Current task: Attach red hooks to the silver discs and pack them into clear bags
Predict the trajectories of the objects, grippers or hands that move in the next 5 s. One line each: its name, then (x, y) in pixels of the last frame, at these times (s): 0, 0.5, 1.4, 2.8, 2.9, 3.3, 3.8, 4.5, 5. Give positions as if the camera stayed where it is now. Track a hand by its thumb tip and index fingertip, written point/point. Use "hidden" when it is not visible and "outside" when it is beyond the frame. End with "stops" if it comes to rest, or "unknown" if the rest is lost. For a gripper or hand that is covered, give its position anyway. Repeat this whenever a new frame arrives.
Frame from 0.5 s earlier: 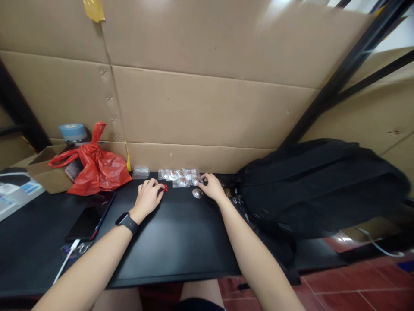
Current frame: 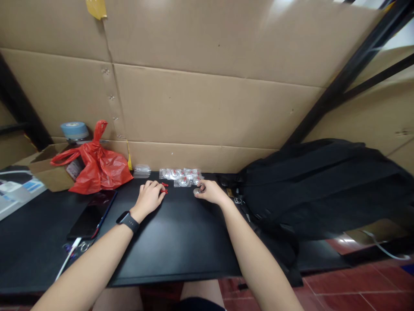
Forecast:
silver disc: (198, 191) (186, 186) (174, 190) (176, 202) stops
silver disc: hidden hidden hidden (198, 192) (197, 192) (193, 187) (172, 188) (176, 190) (176, 193)
small red hook: (166, 190) (170, 189) (172, 189) (177, 200) (177, 200) (177, 200) hidden hidden hidden
small red hook: (165, 185) (165, 185) (165, 185) (165, 185) (165, 185) (167, 187) (170, 188) (174, 188) (176, 189)
left hand: (164, 192)/(164, 192) (169, 190)/(169, 190) (170, 189)/(171, 189) (164, 194)/(163, 196) (165, 191)/(164, 194) (169, 190)/(169, 191) (172, 188)/(173, 191) (171, 188)/(172, 189) (174, 196)/(176, 196)
right hand: (196, 196)/(197, 188) (183, 194)/(183, 183) (172, 197)/(176, 188) (199, 199)/(197, 189) (198, 199)/(196, 191) (194, 195)/(193, 186) (173, 197)/(175, 186) (174, 190)/(175, 192) (177, 191)/(177, 193)

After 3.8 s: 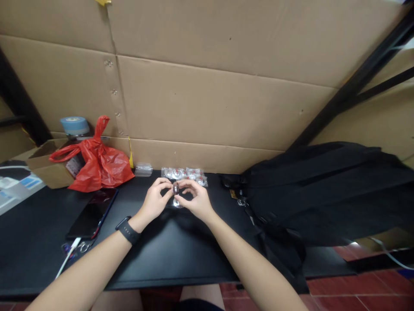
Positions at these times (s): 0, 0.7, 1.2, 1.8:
silver disc: (177, 202) (177, 202) (177, 202) (174, 193)
small red hook: (173, 188) (177, 189) (179, 190) (181, 191)

